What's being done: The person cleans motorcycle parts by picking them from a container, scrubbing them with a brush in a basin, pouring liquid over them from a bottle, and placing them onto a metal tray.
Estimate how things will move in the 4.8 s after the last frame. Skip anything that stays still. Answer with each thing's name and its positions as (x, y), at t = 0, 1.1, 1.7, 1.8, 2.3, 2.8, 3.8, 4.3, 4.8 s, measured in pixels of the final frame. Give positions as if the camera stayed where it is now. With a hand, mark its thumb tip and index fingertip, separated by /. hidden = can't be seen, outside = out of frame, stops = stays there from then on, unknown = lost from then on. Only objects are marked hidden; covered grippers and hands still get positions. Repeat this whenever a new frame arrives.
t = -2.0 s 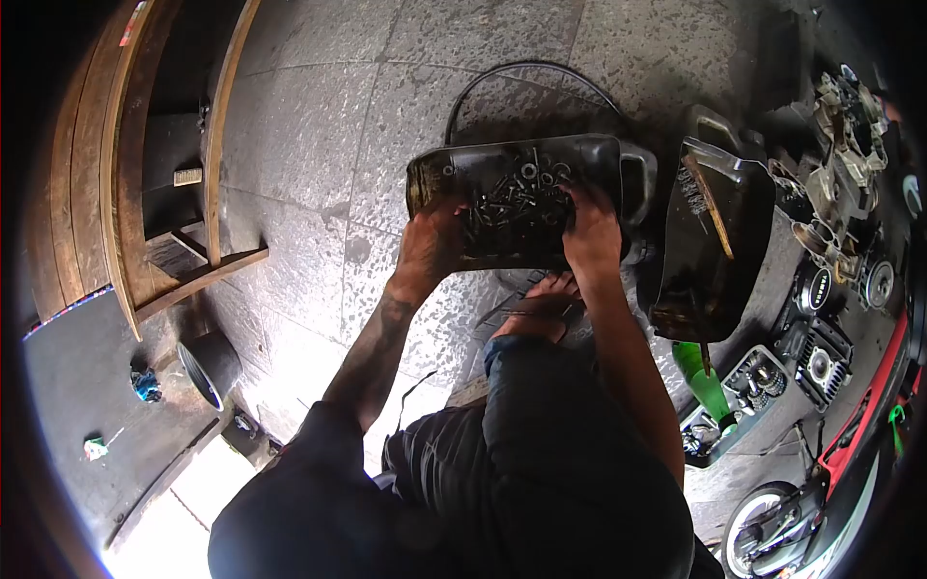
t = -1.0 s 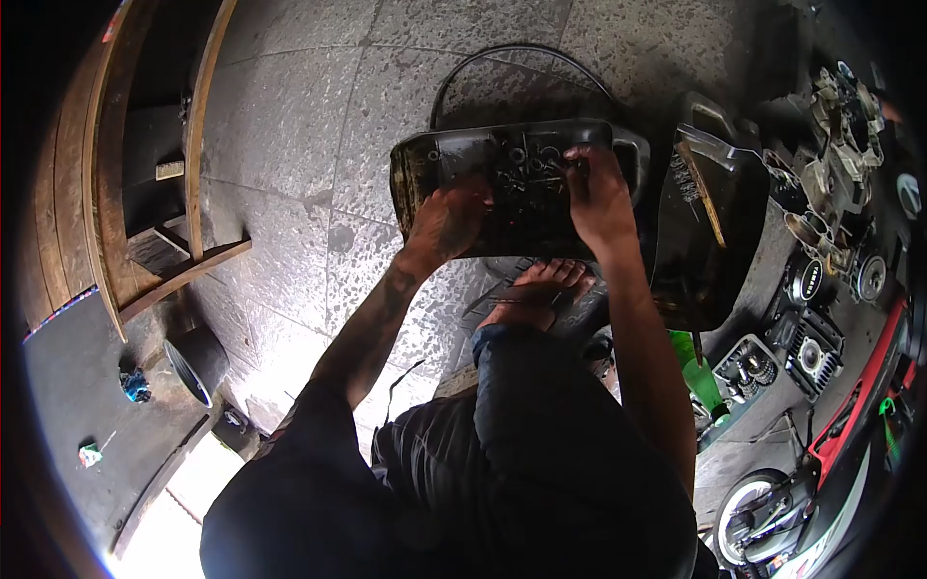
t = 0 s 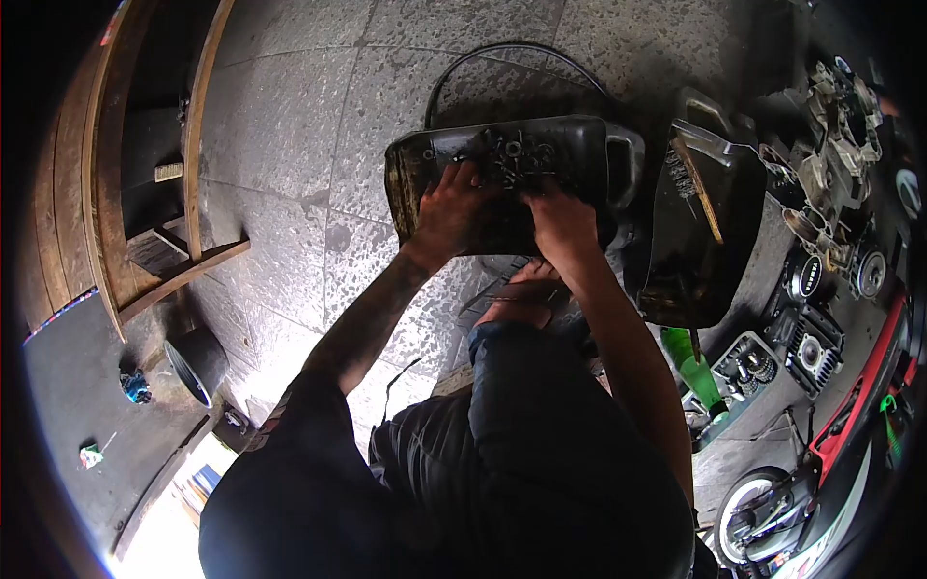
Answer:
small metal coil springs: hidden hidden (601, 226) (596, 221) (585, 208) (566, 181) (669, 219) (697, 215) (710, 197)
paintbrush with dark red handle: (690, 314) (690, 314) (690, 314) (690, 314) (690, 314) hidden hidden hidden (726, 280)
left hand: (488, 212)/(499, 190) (491, 183)/(492, 166) (490, 229)/(493, 222) (502, 221)/(497, 216) (419, 113)/(445, 109) (513, 147)/(534, 156) (679, 181)/(682, 200) (707, 178)/(710, 196) (716, 163)/(725, 176)
right hand: (544, 213)/(527, 196) (540, 177)/(537, 180) (610, 183)/(599, 183) (610, 179)/(599, 180) (600, 166)/(592, 161) (585, 196)/(573, 179) (688, 330)/(695, 301) (681, 332)/(683, 314) (705, 260)/(721, 258)

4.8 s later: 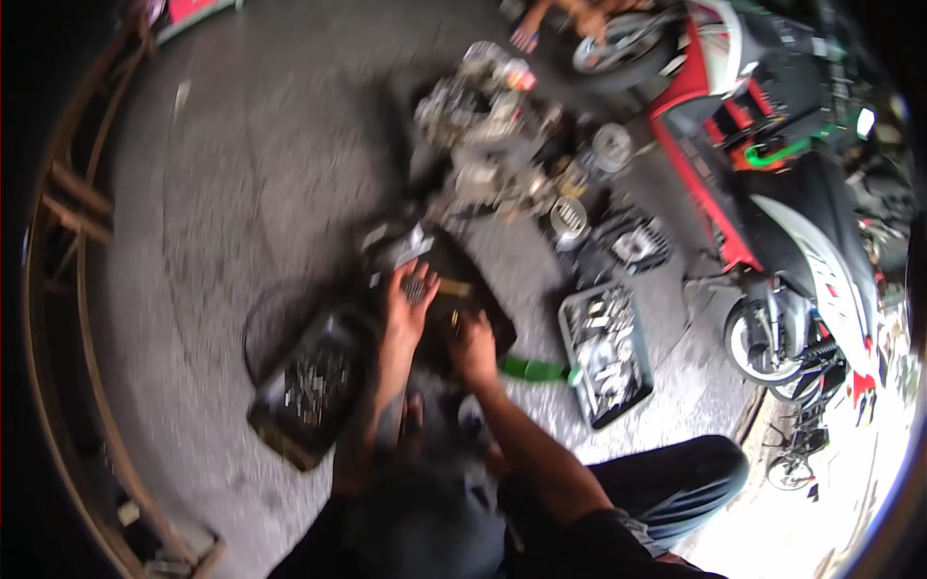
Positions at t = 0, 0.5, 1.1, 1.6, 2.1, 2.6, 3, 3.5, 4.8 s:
small metal coil springs: (414, 288) (435, 302) (428, 299) (432, 314) (438, 315) (436, 317) (436, 318) (435, 310) (441, 306)
paintbrush with dark red handle: (458, 321) (474, 307) (465, 330) (480, 322) (486, 317) (488, 322) (476, 312) (469, 317) (484, 305)
left hand: (397, 268)/(412, 266) (410, 279)/(430, 284) (405, 278)/(423, 287) (407, 281)/(426, 291) (411, 290)/(428, 298) (411, 301)/(417, 302) (455, 322)/(434, 292) (437, 299)/(433, 288) (422, 282)/(446, 286)
right hand: (449, 321)/(457, 308) (463, 308)/(464, 303) (459, 335)/(467, 332) (475, 324)/(480, 322) (480, 317)/(482, 314) (474, 324)/(479, 320) (470, 314)/(473, 312) (470, 320)/(476, 314) (472, 305)/(478, 301)

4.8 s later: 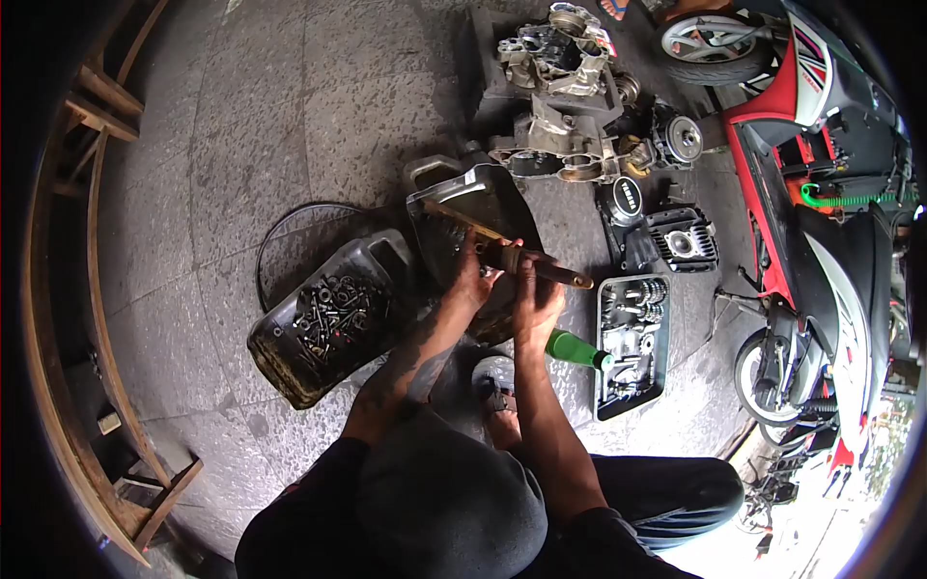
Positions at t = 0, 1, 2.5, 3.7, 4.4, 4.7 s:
paintbrush with dark red handle: (539, 266) (535, 268) (525, 280) stops
green plastic bottle: (577, 350) (577, 350) (577, 350) (566, 316) (579, 316) (577, 312)
left hand: (471, 226)/(495, 236) (461, 227)/(474, 234) (473, 221)/(480, 251) (462, 224)/(490, 226) (478, 226)/(489, 240) (473, 223)/(490, 240)
right hand: (524, 263)/(530, 260) (510, 262)/(512, 260) (537, 373)/(569, 368) (595, 346)/(599, 310) (611, 356)/(615, 312) (607, 349)/(613, 316)

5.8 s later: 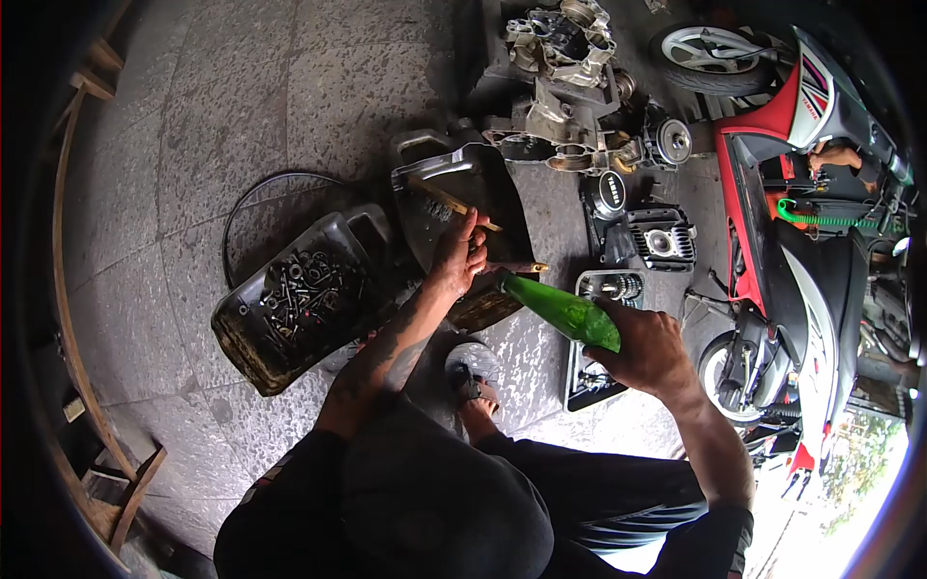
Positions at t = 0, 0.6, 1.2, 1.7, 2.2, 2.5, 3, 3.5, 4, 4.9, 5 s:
small metal coil springs: (474, 246) (488, 258) (477, 260) (557, 286) (631, 312) (607, 372) hidden hidden hidden hidden hidden
green plastic bottle: (563, 311) (592, 321) (553, 339) (605, 360) (646, 421) (642, 446) (635, 428) (581, 359) (559, 350) stops
left hand: (471, 209)/(483, 225) (491, 224)/(497, 242) (498, 234)/(496, 240) (492, 255)/(483, 250) (620, 334)/(622, 324) (599, 385)/(605, 380) (618, 354)/(616, 354) (462, 218)/(464, 213) (302, 290)/(310, 268) (331, 316)/(345, 300) (328, 320)/(340, 310)
right hand: (595, 347)/(599, 309) (616, 352)/(621, 313) (536, 378)/(561, 341) (572, 393)/(600, 360) (615, 436)/(623, 428) (618, 453)/(620, 450) (602, 436)/(616, 434) (549, 360)/(574, 345) (534, 349)/(562, 333) (549, 379)/(568, 369) (550, 380)/(568, 369)

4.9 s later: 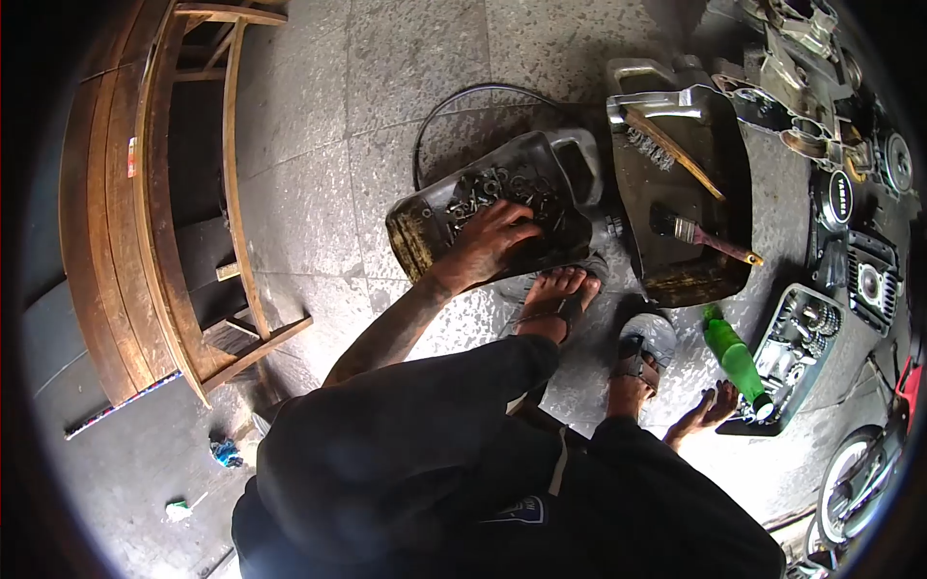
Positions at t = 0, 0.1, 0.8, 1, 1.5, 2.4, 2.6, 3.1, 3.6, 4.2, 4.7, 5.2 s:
paintbrush with dark red handle: (704, 237) (704, 237) (704, 237) (704, 237) (704, 237) (706, 236) (706, 234) (694, 231) (740, 226) (736, 229) (723, 245) (722, 227)
small dark metal part: hidden hidden hidden hidden (469, 199) (425, 191) (442, 177) (469, 184) hidden hidden hidden (681, 198)
left hand: (516, 241)/(535, 228) (512, 244)/(526, 237) (468, 213)/(457, 187) (479, 202)/(460, 186) (453, 196)/(466, 198) (405, 193)/(429, 186) (432, 180)/(444, 166) (486, 189)/(476, 163) (685, 217)/(684, 212) (682, 209)/(686, 199) (685, 202)/(689, 193) (693, 184)/(698, 187)
right hand: (714, 390)/(736, 387) (714, 392)/(736, 388) (765, 457)/(755, 454) (766, 381)/(758, 371) (746, 330)/(738, 316) (740, 258)/(725, 222) (729, 257)/(713, 224) (675, 238)/(681, 215) (720, 225)/(724, 217) (710, 223)/(718, 217) (705, 231)/(715, 231) (726, 221)/(726, 212)

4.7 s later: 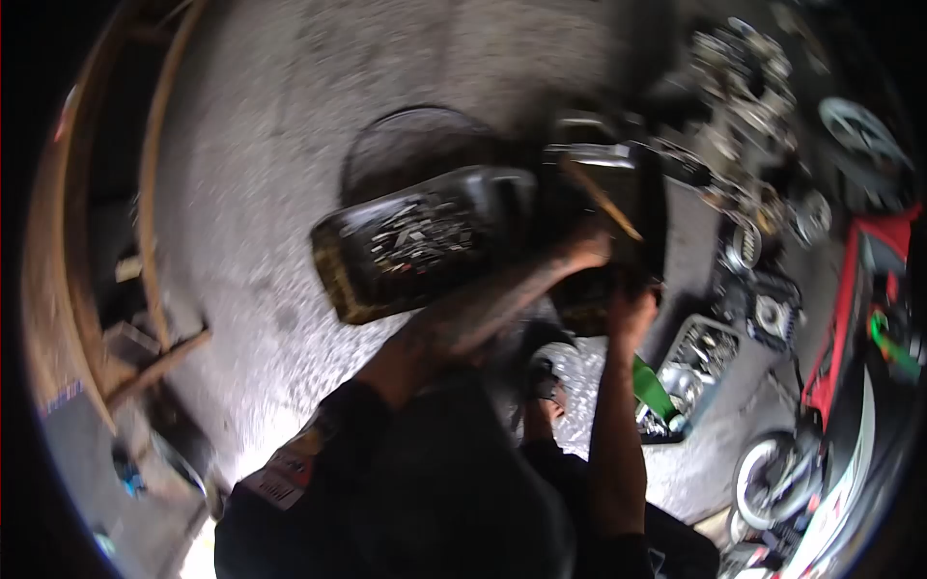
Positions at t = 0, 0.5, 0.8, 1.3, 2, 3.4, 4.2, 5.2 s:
paintbrush with dark red handle: (633, 282) (649, 271) (636, 276) (640, 270) (644, 278) (646, 269) (636, 264) (649, 278)
left hand: (603, 243)/(607, 235) (616, 230)/(619, 232) (600, 211)/(594, 214) (604, 227)/(613, 236) (612, 214)/(614, 230) (610, 222)/(619, 232) (576, 194)/(598, 216) (595, 198)/(607, 208)
right hand: (623, 272)/(631, 272) (649, 266)/(648, 259) (637, 271)/(636, 267) (639, 263)/(638, 255) (638, 271)/(637, 266) (638, 265)/(638, 259) (627, 263)/(630, 255) (645, 271)/(645, 265)

